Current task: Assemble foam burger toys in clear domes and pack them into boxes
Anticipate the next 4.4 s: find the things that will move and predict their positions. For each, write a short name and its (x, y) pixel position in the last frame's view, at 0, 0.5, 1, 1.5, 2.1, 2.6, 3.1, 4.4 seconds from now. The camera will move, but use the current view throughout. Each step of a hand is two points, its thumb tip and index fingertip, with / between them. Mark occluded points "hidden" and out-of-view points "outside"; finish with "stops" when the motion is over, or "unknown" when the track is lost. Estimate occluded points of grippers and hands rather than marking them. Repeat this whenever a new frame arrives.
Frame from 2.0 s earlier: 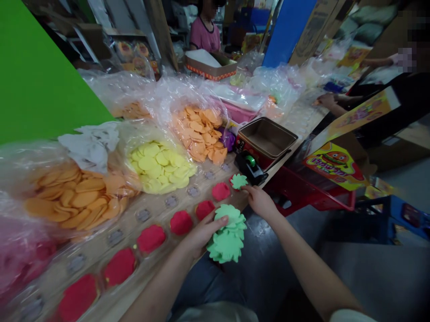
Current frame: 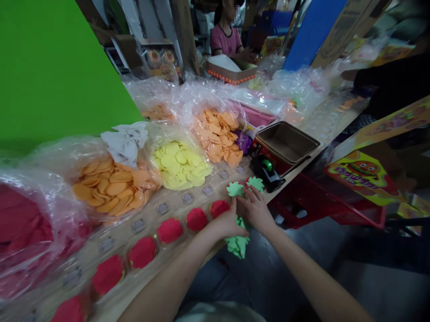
bunch of green foam lettuce pieces: (238, 240) (220, 232) (205, 259) (223, 258) (199, 252) (181, 270) (193, 273) (193, 276)
green foam lettuce piece: hidden hidden hidden hidden hidden (206, 212) (193, 229) (192, 226)
left hand: (251, 236)/(235, 200) (224, 225)/(221, 208) (211, 246)/(203, 219) (234, 254)/(214, 211) (192, 243)/(198, 228) (178, 257)/(183, 241) (196, 264)/(187, 227) (198, 264)/(189, 224)
right hand: (249, 205)/(238, 196) (231, 208)/(225, 206) (222, 215)/(216, 212) (239, 220)/(229, 211) (205, 231)/(203, 225) (212, 203)/(215, 198) (202, 217)/(197, 210) (217, 223)/(202, 214)

